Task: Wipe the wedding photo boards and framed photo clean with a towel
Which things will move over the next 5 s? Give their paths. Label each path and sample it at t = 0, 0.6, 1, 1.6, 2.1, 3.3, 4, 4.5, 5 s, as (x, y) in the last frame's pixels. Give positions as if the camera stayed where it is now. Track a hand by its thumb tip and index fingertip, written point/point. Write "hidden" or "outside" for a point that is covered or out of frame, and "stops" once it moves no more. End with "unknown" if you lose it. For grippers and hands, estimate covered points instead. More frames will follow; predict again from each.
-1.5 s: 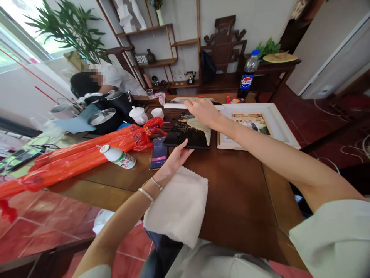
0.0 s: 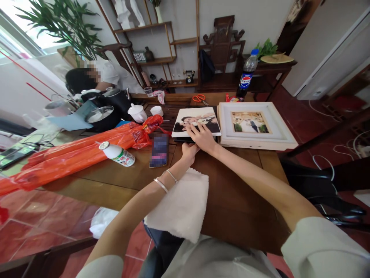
white framed wedding photo: (252, 123) (252, 123) (252, 123) (252, 123) (253, 123) (283, 202) (276, 218) (258, 203) (280, 234)
white towel: (180, 203) (180, 203) (180, 203) (180, 203) (180, 203) (180, 203) (180, 203) (178, 202) (225, 198)
left hand: (203, 143)/(196, 142) (202, 144)/(195, 142) (203, 145)/(194, 145) (203, 152)/(201, 151) (229, 129)/(223, 126) (225, 200)/(222, 193) (225, 222)/(227, 209) (173, 225)/(181, 215) (226, 220)/(235, 232)

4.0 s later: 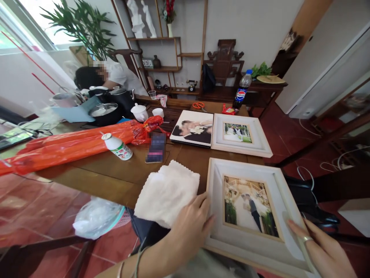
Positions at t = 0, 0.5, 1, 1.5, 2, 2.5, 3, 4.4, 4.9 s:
white framed wedding photo: (251, 206) (241, 199) (246, 206) (246, 206) (246, 206) (246, 206) (235, 197) (212, 194) (214, 192)
white towel: (167, 192) (169, 193) (210, 184) (232, 191) (228, 196) (232, 199) (281, 196) (292, 184) (247, 175)
left hand: (210, 215)/(213, 203) (161, 215)/(171, 206) (209, 204)/(215, 212) (233, 209)/(250, 206) (221, 216)/(238, 202) (232, 220)/(245, 216) (198, 193)/(193, 174) (186, 179)/(194, 171) (191, 181)/(197, 171)

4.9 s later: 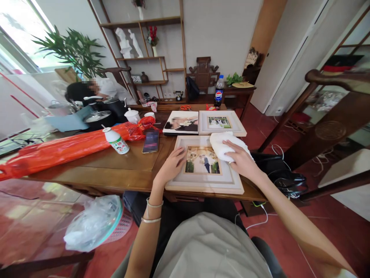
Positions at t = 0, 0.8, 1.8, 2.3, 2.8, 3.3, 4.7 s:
white towel: (228, 147) (224, 144) (220, 153) (221, 147) (209, 180) (215, 144) (218, 152)
right hand: (234, 160)/(222, 157) (225, 155)/(215, 150) (218, 169)/(205, 165) (219, 159)/(208, 152) (210, 209)/(194, 200) (213, 157)/(204, 152) (215, 167)/(205, 159)

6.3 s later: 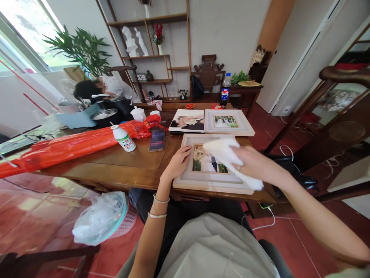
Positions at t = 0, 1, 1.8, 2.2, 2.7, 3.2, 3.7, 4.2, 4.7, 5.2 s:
white towel: (230, 158) (232, 143) (232, 153) (228, 156) (236, 146) (231, 160) (233, 163) (229, 144) (221, 176) (223, 139)
right hand: (238, 162)/(226, 156) (235, 153)/(225, 152) (230, 166)/(219, 160) (234, 177)/(223, 176) (236, 158)/(227, 151) (229, 176)/(216, 170) (224, 178)/(216, 172) (222, 155)/(215, 147) (213, 197)/(203, 190) (218, 151)/(211, 143)

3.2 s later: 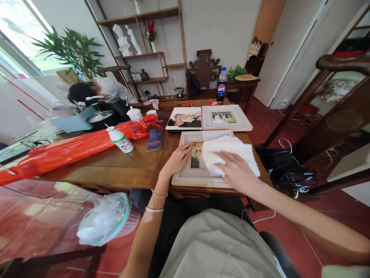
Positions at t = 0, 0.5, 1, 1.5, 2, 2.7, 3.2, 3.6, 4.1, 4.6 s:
white towel: (229, 155) (231, 158) (226, 139) (220, 172) (221, 134) (207, 170) (232, 169) (240, 144) (244, 164) (243, 142)
right hand: (227, 172)/(215, 166) (223, 173)/(214, 169) (220, 151)/(212, 143) (212, 193)/(202, 186) (216, 147)/(209, 139) (186, 181)/(188, 175) (216, 183)/(212, 179) (242, 158)/(229, 154) (239, 182)/(231, 184) (236, 154)/(231, 155)

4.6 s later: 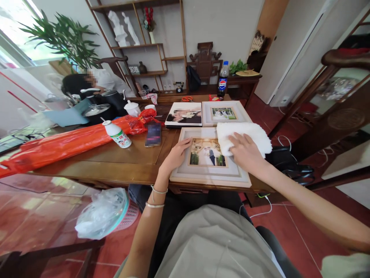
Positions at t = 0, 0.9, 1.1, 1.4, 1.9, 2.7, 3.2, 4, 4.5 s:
white towel: (243, 139) (226, 132) (232, 133) (225, 132) (216, 130) (207, 130) (205, 130) (243, 120) (234, 142)
right hand: (236, 151)/(231, 153) (214, 142)/(211, 139) (220, 141)/(217, 140) (212, 140)/(210, 138) (204, 140)/(203, 139) (205, 140)/(197, 139) (200, 137)/(194, 136) (246, 130)/(233, 131) (231, 155)/(222, 153)

